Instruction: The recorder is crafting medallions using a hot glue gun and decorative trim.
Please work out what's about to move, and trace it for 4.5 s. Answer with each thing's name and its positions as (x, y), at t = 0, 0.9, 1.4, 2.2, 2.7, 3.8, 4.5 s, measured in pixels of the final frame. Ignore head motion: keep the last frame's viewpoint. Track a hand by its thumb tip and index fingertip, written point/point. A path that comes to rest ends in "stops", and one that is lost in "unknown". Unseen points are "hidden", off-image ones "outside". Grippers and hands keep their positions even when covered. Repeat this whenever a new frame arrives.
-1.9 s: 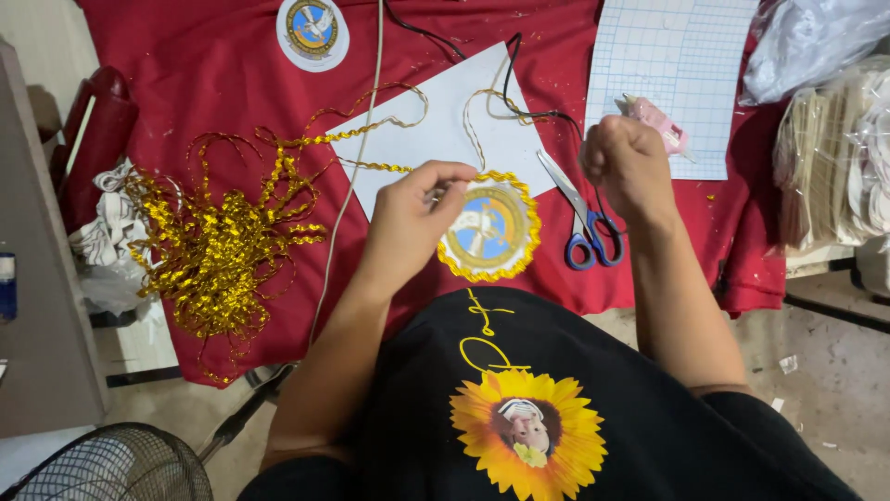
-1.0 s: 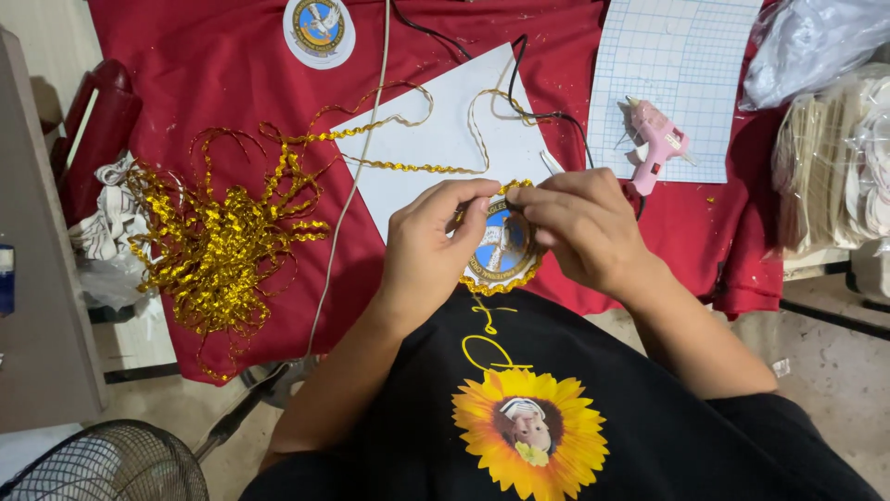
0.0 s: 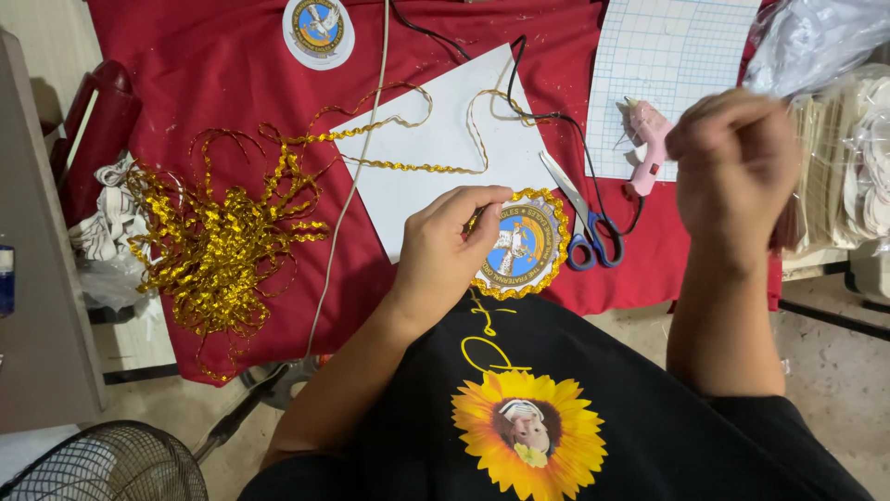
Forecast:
round eagle medallion with gold trim: (516, 244) (520, 243) (526, 232) (513, 227) (507, 228) (464, 229) (469, 234)
left hand: (498, 207)/(502, 190) (503, 216)/(510, 177) (507, 203)/(515, 170) (498, 200)/(503, 166) (500, 204)/(504, 169) (442, 196)/(452, 168) (446, 198)/(458, 174)
right hand: (704, 127)/(709, 137) (547, 213)/(531, 190) (556, 194)/(571, 180) (570, 173)/(580, 173) (532, 190)/(531, 176) (596, 156)/(600, 170) (670, 108)/(648, 125)

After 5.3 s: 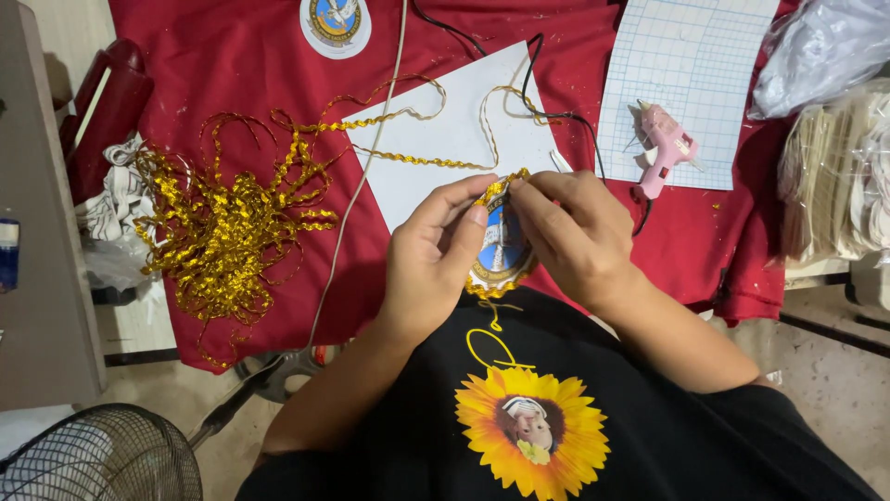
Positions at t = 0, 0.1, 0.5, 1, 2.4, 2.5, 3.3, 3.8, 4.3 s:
round eagle medallion with gold trim: (498, 235) (497, 233) (483, 226) (486, 222) (519, 221) (519, 220) (507, 217) (510, 211) (509, 199)
left hand: (482, 214)/(494, 181) (481, 213)/(490, 178) (461, 183)/(476, 164) (456, 183)/(470, 158) (495, 204)/(500, 177) (492, 205)/(496, 177) (501, 183)/(499, 168) (503, 177)/(500, 160) (409, 149)/(406, 158)
right hand: (521, 198)/(518, 180) (523, 202)/(516, 179) (514, 245)/(515, 226) (620, 147)/(613, 144) (542, 186)/(535, 178) (542, 190)/(536, 181) (530, 180)/(518, 171) (527, 182)/(516, 177) (554, 157)/(547, 156)

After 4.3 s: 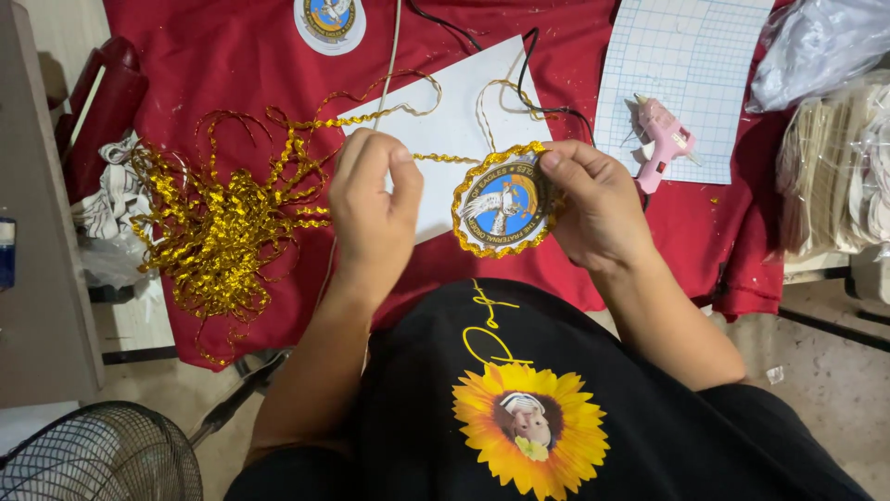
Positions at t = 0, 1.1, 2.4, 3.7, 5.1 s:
round eagle medallion with gold trim: (506, 200) (499, 218) (472, 219) (499, 216) (504, 204)
pink hot glue gun: (663, 136) (663, 136) (681, 110) (566, 154) (570, 145)
left hand: (404, 151)/(401, 160) (472, 174)/(478, 151) (446, 176)/(455, 165) (469, 160)/(486, 159) (463, 167)/(477, 145)
right hand: (551, 157)/(544, 156) (616, 135)/(597, 145) (673, 144)/(697, 124) (582, 187)/(581, 155) (583, 183)/(592, 157)

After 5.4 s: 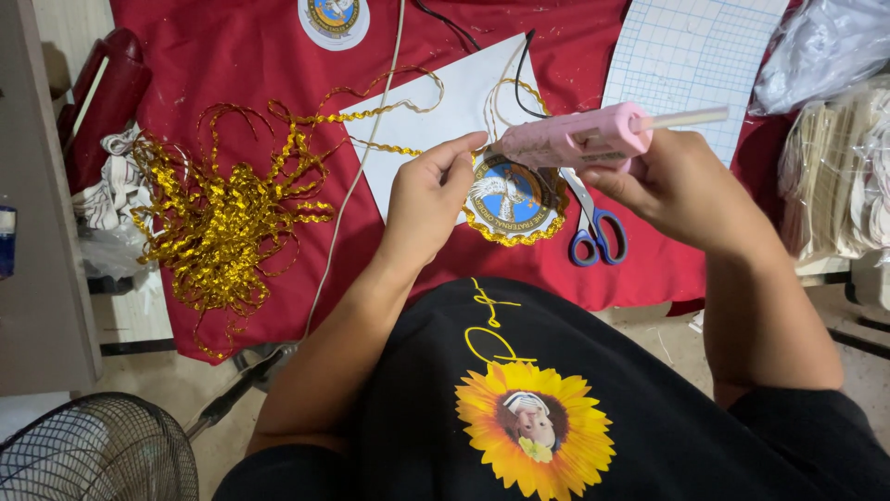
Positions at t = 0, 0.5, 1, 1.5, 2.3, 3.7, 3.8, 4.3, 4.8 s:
round eagle medallion with gold trim: (512, 195) (517, 191) (516, 189) (508, 182) (497, 205) (521, 227) (521, 227) (517, 221) (505, 204)
pink hot glue gun: (581, 141) (579, 156) (568, 178) (613, 148) (678, 131) stops
left hand: (472, 158)/(486, 139) (475, 160)/(486, 136) (474, 163)/(479, 129) (468, 159)/(473, 125) (476, 189)/(478, 146) (525, 194)/(527, 139) (522, 192)/(525, 139) (519, 184)/(515, 137) (474, 193)/(465, 157)
right hand: (592, 181)/(596, 153) (589, 195)/(591, 158) (578, 207)/(591, 165) (608, 190)/(626, 153) (683, 165)/(690, 180) (549, 199)/(545, 197) (552, 191)/(542, 192) (549, 188)/(544, 187) (563, 147)/(544, 159)

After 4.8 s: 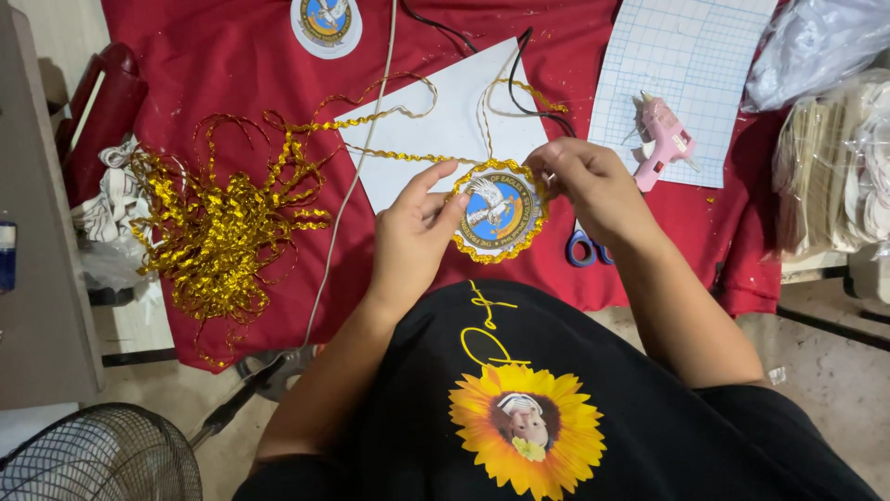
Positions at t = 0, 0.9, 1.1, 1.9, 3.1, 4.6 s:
round eagle medallion with gold trim: (495, 210) (497, 202) (490, 199) (437, 164) (410, 114) (512, 122)
left hand: (464, 200)/(455, 165) (459, 185)/(445, 145) (453, 181)/(440, 143) (406, 172)/(385, 125) (378, 116)/(356, 60) (459, 144)/(499, 113)
right hand: (551, 153)/(533, 165) (540, 157)/(528, 169) (531, 167)/(527, 174) (653, 158)/(649, 137) (574, 177)/(577, 145) (566, 146)/(570, 131)

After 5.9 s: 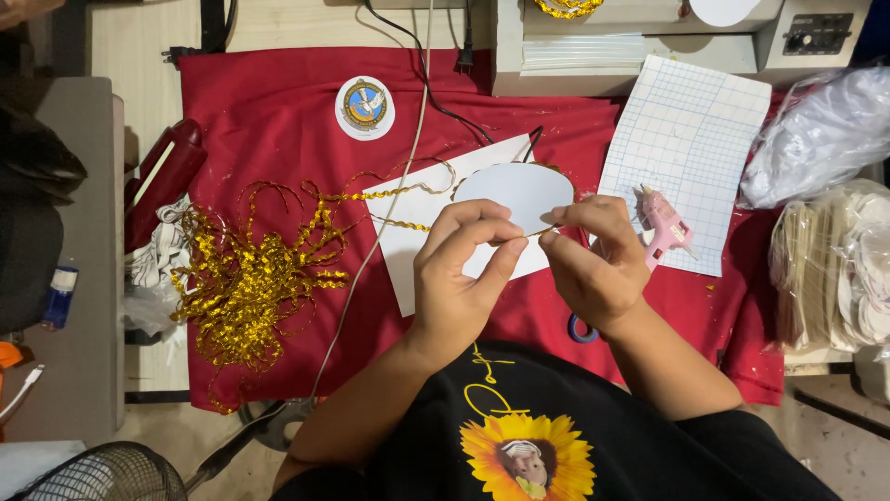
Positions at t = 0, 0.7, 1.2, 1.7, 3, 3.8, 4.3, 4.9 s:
round eagle medallion with gold trim: (513, 200) (508, 189) (519, 217) (505, 190) outside (644, 24) outside hidden
left hand: (520, 244)/(514, 230) (522, 243)/(515, 231) (498, 214)/(503, 195) (463, 215)/(465, 212) (509, 15)/(507, 17) (594, 55)/(585, 51) (498, 85)/(502, 87) (582, 167)/(578, 138)
right hand: (540, 234)/(550, 235) (543, 220)/(551, 225) (552, 205)/(553, 191) (557, 173)/(555, 178) (667, 228)/(672, 217) (679, 77)/(669, 68) outside (691, 137)/(605, 118)

